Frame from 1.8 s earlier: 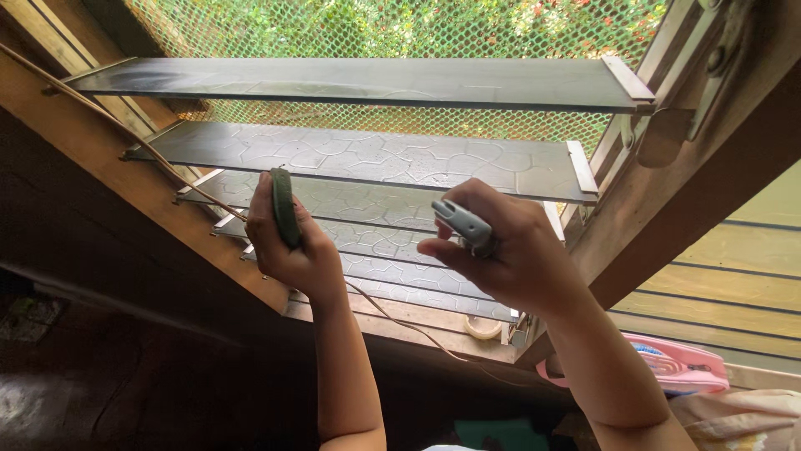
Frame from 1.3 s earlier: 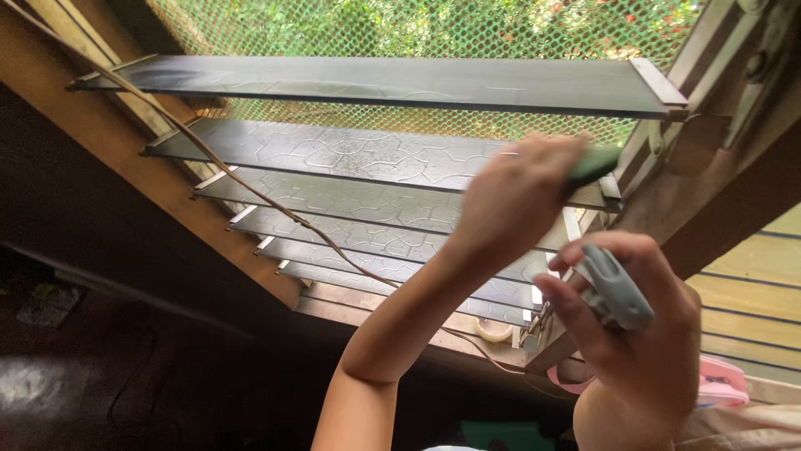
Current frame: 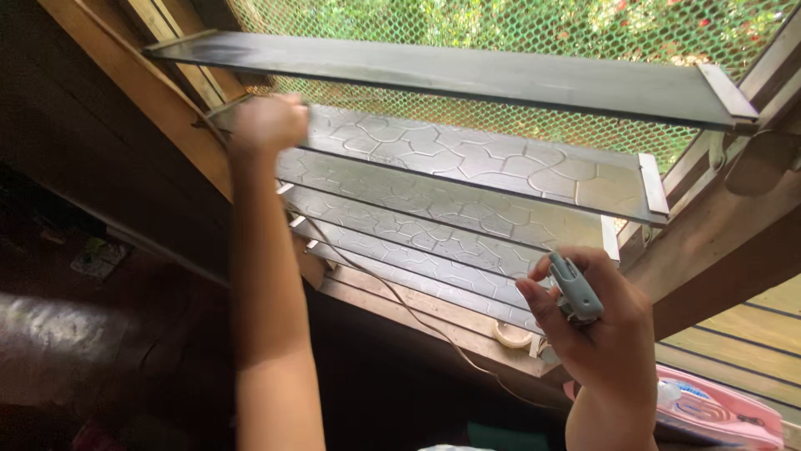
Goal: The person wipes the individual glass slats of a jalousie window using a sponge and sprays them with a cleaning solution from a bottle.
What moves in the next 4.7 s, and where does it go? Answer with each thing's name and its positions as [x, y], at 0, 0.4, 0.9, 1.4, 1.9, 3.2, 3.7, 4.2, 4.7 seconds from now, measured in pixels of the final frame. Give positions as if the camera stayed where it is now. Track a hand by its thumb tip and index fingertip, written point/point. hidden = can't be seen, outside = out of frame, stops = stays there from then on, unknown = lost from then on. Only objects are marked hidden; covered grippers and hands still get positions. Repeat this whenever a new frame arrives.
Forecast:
round green sponge: [304, 119] [319, 118] [340, 117] [270, 115] [656, 166] [542, 210] [544, 206] [545, 203] [552, 202]
spray bottle with grey trigger: [573, 288] [596, 310] [631, 328] [618, 333] [632, 348] [650, 342] [689, 330] [709, 338] [737, 357]
metal window lever: [758, 165] [758, 165] [758, 165] [758, 165] [758, 165] [758, 165] [758, 165] [767, 190] outside
linked frosted glass window slats: [451, 75] [451, 75] [451, 75] [451, 75] [451, 75] [451, 75] [451, 75] [451, 75] [420, 102]
left hand: [305, 111]/[298, 115] [586, 183]/[590, 170] [339, 115]/[344, 110] [271, 113]/[271, 111] [651, 190]/[648, 175] [544, 226]/[545, 199] [543, 221]/[543, 196] [543, 222]/[543, 197] [552, 211]/[549, 187]
right hand: [524, 282]/[547, 272] [542, 299]/[568, 286] [574, 317]/[601, 305] [569, 324]/[594, 313] [578, 335]/[602, 320] [599, 314]/[669, 253] [604, 302]/[724, 224] [620, 285]/[680, 243] [672, 291]/[734, 297]

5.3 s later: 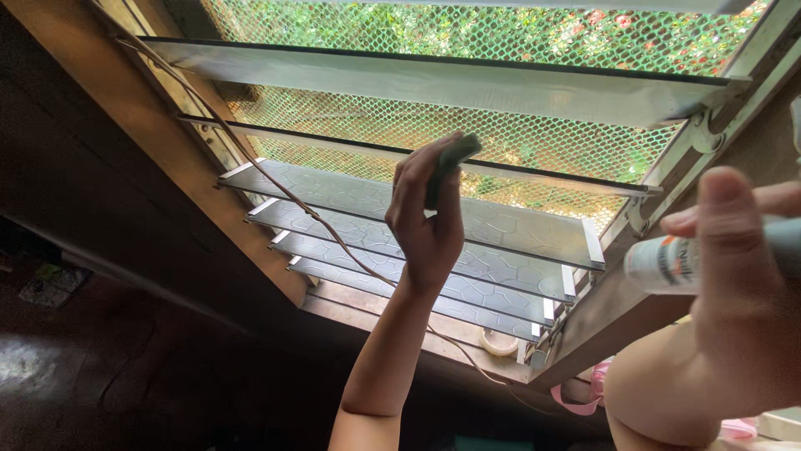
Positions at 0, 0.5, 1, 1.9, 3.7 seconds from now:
round green sponge: [452, 160] [226, 112] [250, 128] [320, 149] hidden
spray bottle with grey trigger: [701, 261] [695, 224] [712, 151] [547, 176] [680, 126]
linked frosted glass window slats: [432, 85] [447, 71] [449, 76] [428, 80] [428, 80]
left hand: [455, 163]/[449, 142] [209, 106]/[163, 93] [239, 125]/[226, 113] [316, 165]/[298, 146] outside
right hand: [737, 208]/[705, 232] [781, 173]/[752, 156] [778, 90]/[728, 95] [466, 171]/[530, 127] [602, 100]/[653, 63]

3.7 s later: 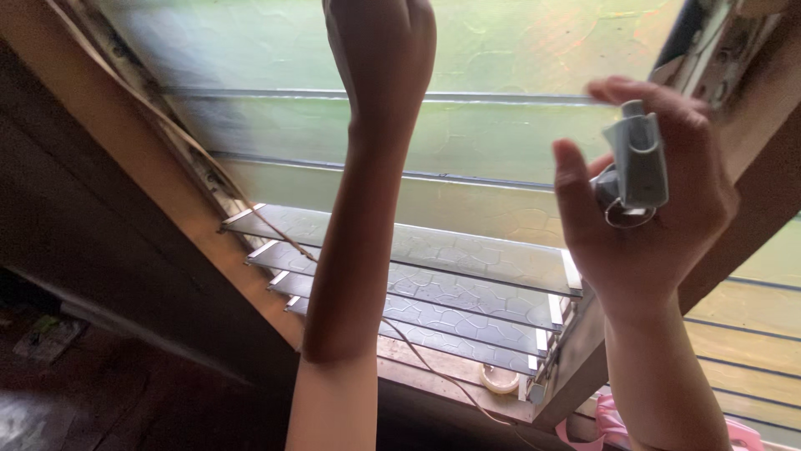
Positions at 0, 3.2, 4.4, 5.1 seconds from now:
spray bottle with grey trigger: [635, 165] [606, 239] [628, 268] [678, 266]
right hand: [567, 145]/[605, 115] [531, 202]/[585, 189] [562, 228]/[614, 207] [611, 229]/[660, 215]

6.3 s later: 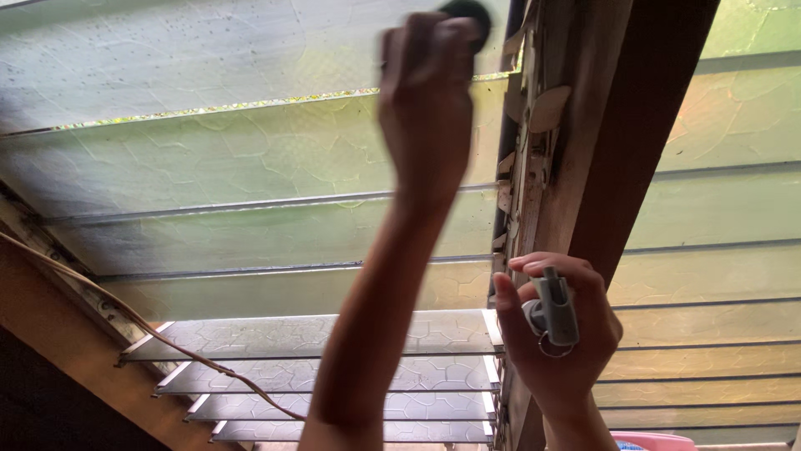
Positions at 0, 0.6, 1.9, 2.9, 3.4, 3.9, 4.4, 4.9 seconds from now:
round green sponge: [464, 25] [512, 26] outside outside outside hidden hidden hidden
spray bottle with grey trigger: [553, 309] [565, 317] [486, 306] [472, 306] [123, 234] [276, 264] [342, 268] [351, 283]
left hand: [450, 46]/[459, 36] [480, 31]/outside outside outside outside outside outside outside
right hand: [500, 279]/[533, 266] [507, 288]/[539, 275] [434, 288]/[460, 271] [415, 286]/[441, 267] [81, 252]/[108, 219] [222, 271]/[242, 234] [293, 265]/[310, 239] [301, 281]/[317, 249]

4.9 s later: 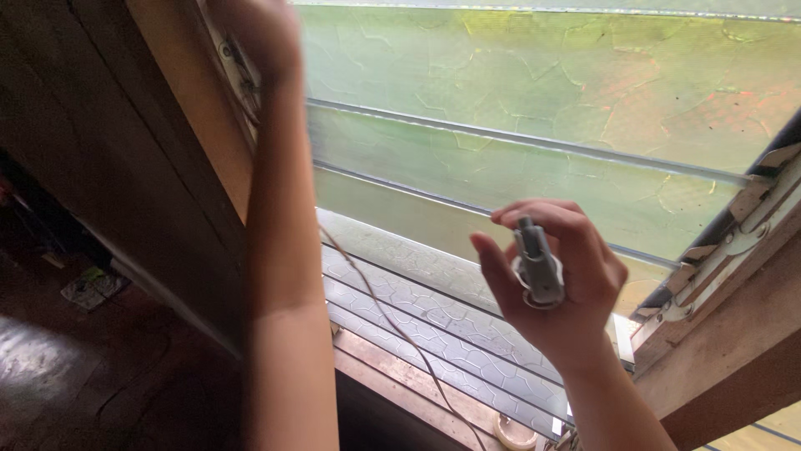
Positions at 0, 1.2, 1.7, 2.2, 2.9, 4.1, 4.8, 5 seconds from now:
round green sponge: hidden [184, 66] [198, 61] [235, 56] [234, 52] [462, 74] [439, 64] [694, 91]
spray bottle with grey trigger: [536, 263] [378, 206] [349, 195] [472, 234] [578, 305] [559, 332] [603, 314] [608, 324]
left hand: outside [210, 86]/[225, 88] [213, 87]/[225, 78] [269, 79]/[275, 65] [270, 73]/[295, 87] [467, 121]/[471, 93] [454, 106]/[449, 78] [630, 154]/[697, 133]
right hand: [476, 240]/[514, 215] [340, 209]/[372, 181] [320, 187]/[348, 174] [416, 225]/[457, 207] [513, 277]/[549, 271] [498, 300]/[534, 289] [542, 279]/[577, 283] [547, 279]/[586, 289]

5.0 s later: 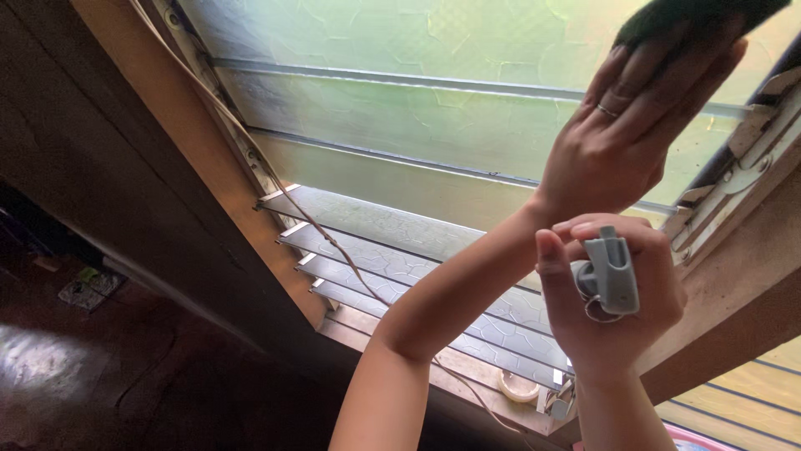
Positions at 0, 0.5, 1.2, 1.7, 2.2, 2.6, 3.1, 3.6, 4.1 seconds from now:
round green sponge: [695, 19] [248, 34] [629, 53] [568, 65] [627, 95] [475, 48] [325, 3] [275, 32] [186, 43]
spray bottle with grey trigger: [609, 273] [653, 291] [711, 325] [717, 342] [731, 344] [733, 346] [694, 318] [642, 306] [644, 301]
left hand: [627, 97]/[698, 65] [280, 75]/[265, 34] [584, 124]/[620, 88] [553, 117]/[571, 86] [617, 131]/[653, 115] [664, 104]/[734, 46] [341, 68]/[350, 19] [296, 81]/[295, 43] [196, 81]/[194, 47]
right hand: [545, 233]/[586, 240] [594, 246]/[631, 255] [666, 273]/[700, 278] [671, 287]/[698, 300] [681, 290]/[714, 299] [680, 291]/[714, 297] [646, 274]/[671, 283] [593, 266]/[621, 271] [602, 274]/[631, 269]

